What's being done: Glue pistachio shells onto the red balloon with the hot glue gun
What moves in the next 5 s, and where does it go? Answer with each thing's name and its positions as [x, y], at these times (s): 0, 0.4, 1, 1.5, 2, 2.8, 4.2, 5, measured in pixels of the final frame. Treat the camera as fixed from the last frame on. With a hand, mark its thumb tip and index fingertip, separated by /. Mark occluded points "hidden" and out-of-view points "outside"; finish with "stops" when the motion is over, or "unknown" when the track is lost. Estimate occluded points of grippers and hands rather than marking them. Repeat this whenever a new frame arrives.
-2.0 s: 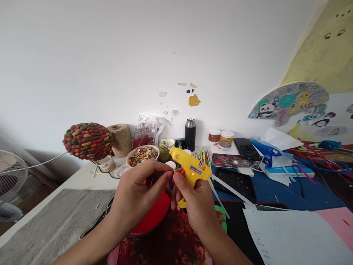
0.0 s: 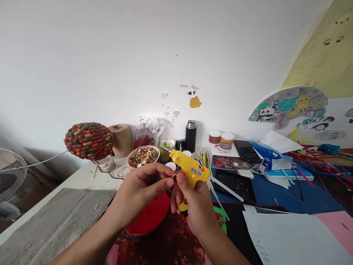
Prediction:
yellow hot glue gun: [190, 168] [188, 169] [189, 169] [190, 168] [189, 168] [189, 167] [199, 161] [183, 174]
orange-painted pistachio shell: [174, 177] [173, 178] [174, 179] [170, 175] [173, 179] [148, 154] [181, 213] [145, 156]
left hand: [181, 178]/[179, 178] [181, 180]/[177, 181] [181, 182]/[181, 184] [173, 178]/[171, 178] [172, 181]/[176, 178] [151, 154]/[148, 162] [178, 220]/[184, 216] [145, 155]/[146, 155]
right hand: [177, 171]/[175, 191] [176, 172]/[174, 198] [176, 172]/[175, 197] [181, 169]/[174, 190] [177, 171]/[176, 195] [189, 167]/[172, 178] [197, 161]/[182, 170] [174, 176]/[166, 186]

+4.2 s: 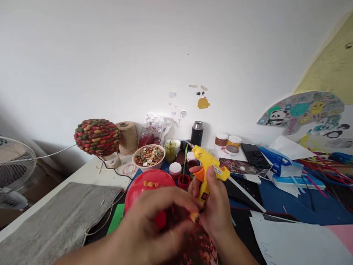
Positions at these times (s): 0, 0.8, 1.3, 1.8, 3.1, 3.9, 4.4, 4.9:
yellow hot glue gun: [210, 164] [193, 176] [191, 176] [192, 176] [191, 176] [189, 177] [188, 177] [184, 178]
orange-painted pistachio shell: [194, 217] [154, 156] [159, 159] [160, 160] [159, 159] [158, 158] stops
left hand: [192, 224]/[198, 220] [156, 155]/[155, 155] [161, 159]/[159, 159] [161, 160]/[160, 158] [159, 159]/[158, 158] [159, 158]/[157, 156] [158, 158]/[155, 156] [155, 156]/[152, 155]
right hand: [209, 164]/[191, 172] [186, 178]/[174, 187] [183, 179]/[172, 192] [184, 178]/[175, 196] [183, 177]/[177, 201] [181, 179]/[177, 203] [181, 179]/[176, 203] [177, 181]/[171, 201]

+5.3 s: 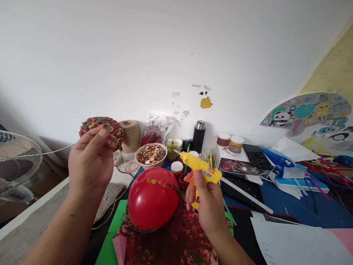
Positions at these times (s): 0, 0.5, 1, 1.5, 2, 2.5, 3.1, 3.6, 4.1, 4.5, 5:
yellow hot glue gun: [200, 169] [207, 165] [204, 166] [203, 166] [203, 166] [203, 166] [201, 167] [199, 167] stops
orange-painted pistachio shell: [108, 128] [137, 163] [140, 175] [141, 178] [140, 178] [142, 178] [143, 179] [144, 179] [144, 181] [147, 178] [146, 177]
left hand: [116, 132]/[111, 134] [133, 164]/[137, 163] [139, 176]/[143, 176] [141, 178]/[144, 179] [139, 178]/[141, 179] [139, 178]/[142, 180] [139, 178]/[142, 181] [141, 179]/[142, 181] [144, 180]/[144, 183] [145, 179]/[148, 179] [144, 174]/[146, 178]
right hand: [197, 169]/[185, 184] [204, 163]/[191, 176] [201, 164]/[189, 177] [200, 165]/[188, 178] [199, 165]/[187, 179] [198, 166]/[189, 180] [195, 167]/[187, 180] [193, 167]/[185, 182] stops

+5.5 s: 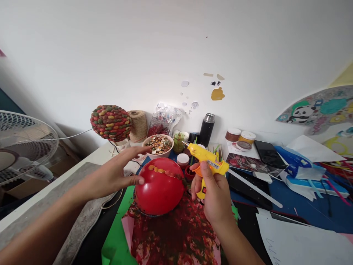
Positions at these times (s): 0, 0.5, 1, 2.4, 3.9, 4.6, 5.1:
yellow hot glue gun: [208, 159] [208, 159] [204, 160] [198, 163] [213, 160] [208, 161] [205, 161]
left hand: [146, 175]/[151, 148] [147, 188]/[153, 155] [150, 181]/[149, 153] [147, 189]/[146, 159] [150, 143]/[151, 143] [148, 148]/[152, 150] [149, 149]/[151, 152]
right hand: [205, 159]/[193, 172] [204, 158]/[192, 172] [201, 160]/[189, 173] [192, 163]/[183, 173] [209, 161]/[198, 167] [203, 162]/[192, 168] [198, 162]/[188, 170]

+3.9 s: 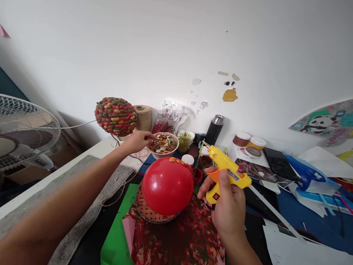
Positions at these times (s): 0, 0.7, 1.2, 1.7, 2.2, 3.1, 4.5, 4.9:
yellow hot glue gun: [226, 167] [221, 168] [218, 169] [219, 170] [219, 170] [222, 169] [233, 174] [229, 175]
pistachio shell with pale inside: hidden hidden hidden [154, 144] [152, 143] [191, 146] [205, 178] [202, 177]
left hand: [154, 141]/[155, 141] [152, 146]/[155, 148] [152, 147]/[154, 150] [155, 145]/[153, 145] [154, 140]/[152, 138] [194, 144]/[192, 140] [200, 174]/[198, 179] [199, 176]/[197, 180]
right hand: [223, 168]/[207, 173] [216, 169]/[201, 174] [212, 170]/[197, 175] [215, 170]/[200, 181] [214, 171]/[200, 178] [222, 167]/[198, 179] [211, 172]/[208, 179] [205, 175]/[205, 178]

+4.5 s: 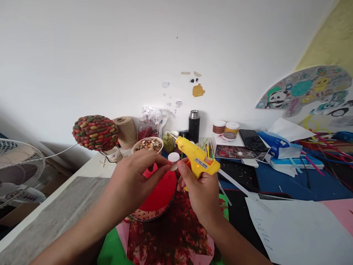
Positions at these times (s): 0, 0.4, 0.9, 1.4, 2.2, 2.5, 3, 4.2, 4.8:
yellow hot glue gun: [197, 158] [195, 160] [196, 159] [192, 159] [185, 160] [188, 160] [185, 163] stops
pistachio shell with pale inside: [174, 167] [172, 167] [172, 171] [167, 172] [166, 172] [166, 171] [163, 176] [163, 176] [168, 180]
left hand: [168, 165]/[168, 170] [168, 167]/[169, 171] [169, 168]/[168, 176] [163, 167]/[158, 177] [155, 170]/[157, 173] [147, 168]/[149, 174] [157, 173]/[158, 169] [160, 176]/[161, 171] [170, 183]/[163, 181]
right hand: [176, 160]/[180, 167] [173, 165]/[177, 168] [175, 161]/[176, 169] [174, 161]/[173, 171] [170, 166]/[168, 175] [168, 165]/[169, 176] [166, 171]/[169, 175] [163, 172]/[167, 178] [168, 169]/[171, 184]

